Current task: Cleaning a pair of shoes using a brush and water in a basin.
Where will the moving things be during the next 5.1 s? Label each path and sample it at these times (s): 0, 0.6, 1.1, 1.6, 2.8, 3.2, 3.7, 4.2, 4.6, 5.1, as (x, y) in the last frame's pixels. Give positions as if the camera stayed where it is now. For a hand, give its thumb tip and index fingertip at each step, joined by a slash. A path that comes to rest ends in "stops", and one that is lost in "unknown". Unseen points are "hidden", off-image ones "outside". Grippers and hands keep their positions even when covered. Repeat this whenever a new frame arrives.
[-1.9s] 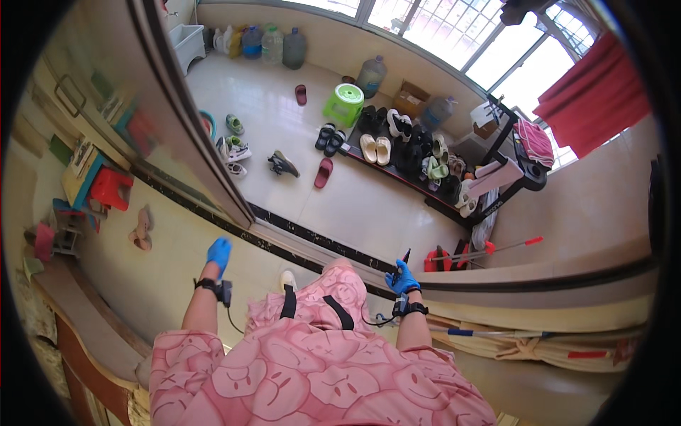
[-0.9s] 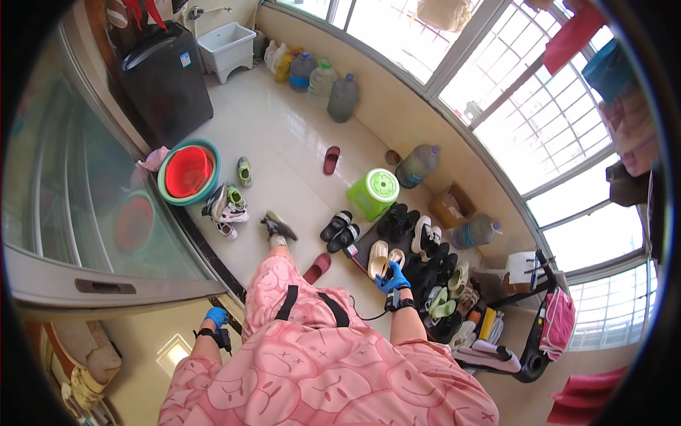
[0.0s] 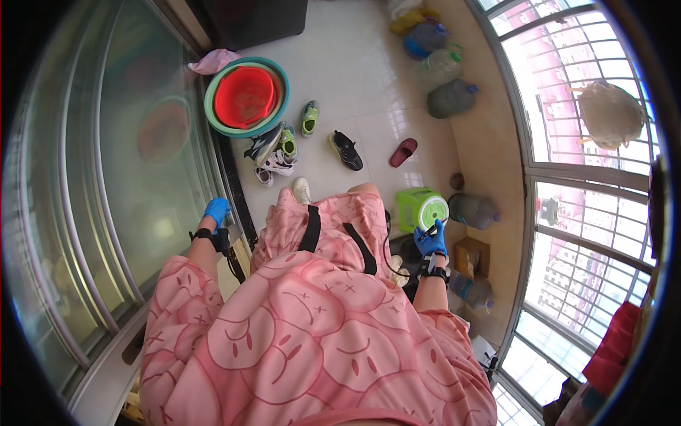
black smartphone: (434, 228) (419, 150) (423, 139) (437, 150) (435, 98) (436, 42) outside outside outside hidden
left hand: (226, 201)/(229, 204) (238, 248)/(241, 249) (246, 235)/(250, 234) (257, 213)/(260, 216) (246, 108)/(248, 111) (283, 28)/(281, 32) outside outside outside outside
right hand: (438, 220)/(423, 223) (418, 143)/(412, 157) (419, 134)/(416, 147) (432, 144)/(430, 155) (431, 93)/(426, 103) (428, 41)/(429, 47) outside (413, 39)/(412, 40) (456, 142)/(455, 142) (447, 116)/(445, 117)

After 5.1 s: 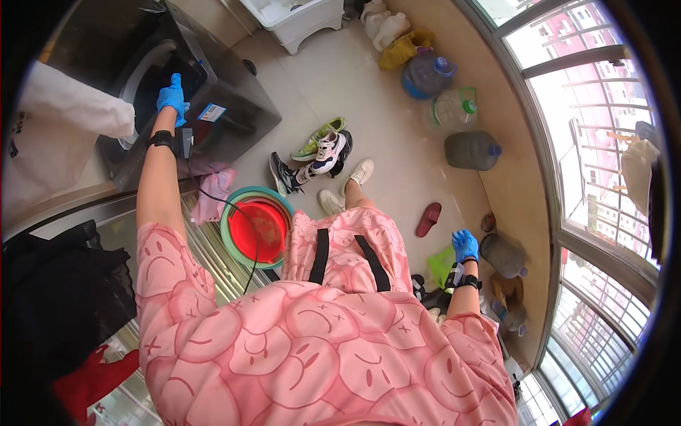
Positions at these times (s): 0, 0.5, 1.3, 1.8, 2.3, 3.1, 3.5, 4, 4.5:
green plastic stool: (444, 265) (444, 265) (444, 265) (448, 270) (455, 254) (401, 191) stops
left hand: (174, 73)/(177, 96) (251, 188)/(248, 188) (373, 245)/(371, 245) (366, 257)/(364, 260) (358, 257)/(357, 260) (347, 261)/(345, 264) (336, 234)/(337, 237) (312, 183)/(312, 187) (302, 175)/(304, 180)
right hand: (464, 229)/(461, 232) (470, 265)/(464, 263) (453, 289)/(450, 289) (445, 275)/(452, 279) (452, 262)/(457, 265) (410, 199)/(408, 198) (456, 280)/(457, 281) (427, 353)/(421, 351) (443, 361)/(442, 362)

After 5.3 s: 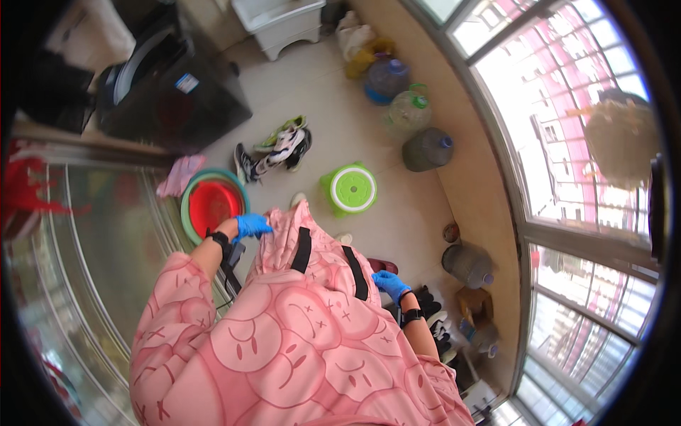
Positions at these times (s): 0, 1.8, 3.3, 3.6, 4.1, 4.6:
left hand: (269, 226)/(262, 230) (371, 182)/(375, 190) (321, 153)/(318, 153) (259, 196)/(258, 195) (230, 217)/(234, 216) (226, 220)/(228, 220)
right hand: (373, 275)/(374, 278) (331, 45)/(331, 49) (316, 71)/(311, 73) (313, 79)/(308, 78) (284, 93)/(277, 93) (275, 112)/(270, 114)

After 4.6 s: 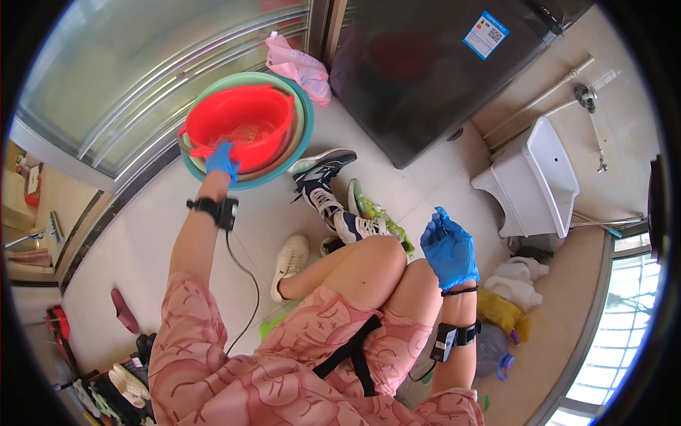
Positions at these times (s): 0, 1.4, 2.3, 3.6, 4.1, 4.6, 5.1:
red plastic basin: (238, 128) (509, 285) (497, 257) (482, 210) (332, 170) (270, 194) (241, 217)
light green plastic basin: (247, 83) (247, 83) (204, 208) (180, 228) (160, 248) (112, 199) (98, 208)
pink plastic basin: (281, 151) (281, 151) (215, 208) (179, 217) (204, 207) (194, 235) (194, 235)
teal plastic basin: (249, 132) (244, 134) (227, 212) (196, 267) stops
left hand: (222, 146)/(224, 150) (227, 177)/(230, 178) (173, 239)/(149, 241) (138, 187)/(136, 188) (169, 208)/(166, 201) (114, 220)/(103, 215) (61, 273)/(55, 260)
right hand: (445, 218)/(437, 207) (513, 321)/(497, 316) (508, 296)/(490, 292) (504, 274)/(495, 263) (411, 194)/(401, 191) (329, 196)/(327, 200) (268, 229)/(274, 223)

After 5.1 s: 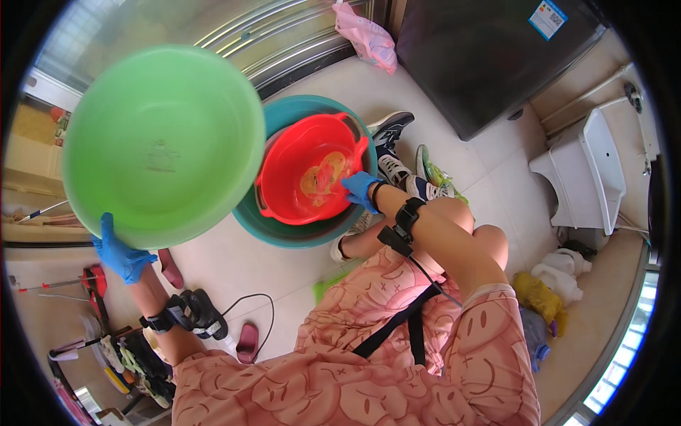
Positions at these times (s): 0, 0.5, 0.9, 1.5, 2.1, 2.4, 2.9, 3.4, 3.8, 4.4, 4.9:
red plastic basin: (312, 169) (296, 201) (296, 201) (316, 105) (333, 90) stops
light green plastic basin: (164, 146) (330, 107) (458, 102) (555, 198) (622, 203) (622, 179) (617, 172) stops
teal plastic basin: (304, 174) (304, 174) (304, 174) (321, 101) (335, 89) stops
lime green sneaker: (453, 202) (453, 202) (453, 202) (453, 202) (453, 202) (453, 202) (453, 202) (453, 202) (458, 202) (517, 218) (555, 199)
lime green sneaker: (432, 170) (432, 170) (432, 170) (432, 170) (432, 170) (432, 170) (432, 170) (432, 170) (432, 170) (430, 160) (558, 226)
left hand: (108, 215)/(103, 203) (214, 148)/(235, 137) (284, 240)/(293, 247) (317, 149)/(324, 153) (357, 164)/(364, 167) (306, 200)/(311, 197) (333, 192)/(333, 193) (408, 175)/(391, 178) (407, 171)/(411, 157) (429, 160)/(424, 157) (562, 200)/(566, 199)
right hand: (338, 184)/(342, 180) (420, 126)/(413, 126) (557, 173)/(544, 168) (598, 282)/(590, 275) (628, 235)/(626, 233) (627, 197)/(624, 198) (577, 188)/(573, 181) (445, 238)/(456, 217) (472, 216)/(470, 210) (490, 233)/(498, 212) (553, 257)/(551, 243)

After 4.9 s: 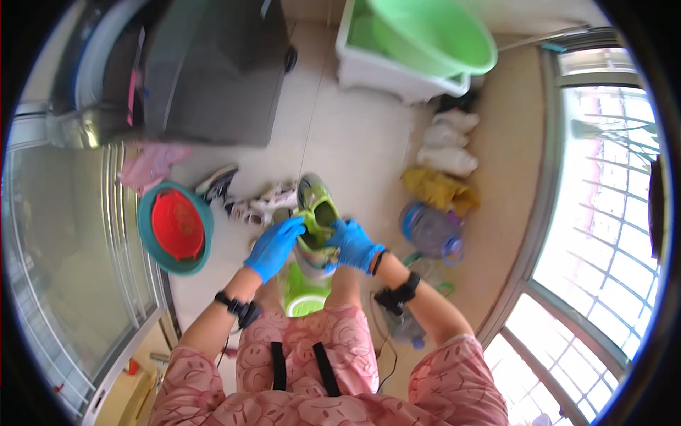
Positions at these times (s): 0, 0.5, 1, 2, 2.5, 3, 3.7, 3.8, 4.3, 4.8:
light green plastic basin: (431, 30) (431, 30) (431, 30) (431, 30) (424, 21) (414, 35) (435, 15) stops
lime green sneaker: (316, 199) (547, 107) (447, 20) (433, 42) stops
lime green sneaker: (314, 243) (512, 115) (421, 23) (397, 19) stops
left hand: (293, 239)/(301, 227) (237, 249)/(226, 233) (238, 215)/(231, 208) (267, 222)/(267, 229) (312, 185)/(311, 185) (352, 258)/(345, 254) (128, 11)/(137, 9) unknown
right hand: (331, 258)/(327, 245) (517, 153)/(522, 136) (426, 22)/(429, 28) (480, 2)/outside (480, 69)/(484, 77) (452, 86)/(453, 89) unknown

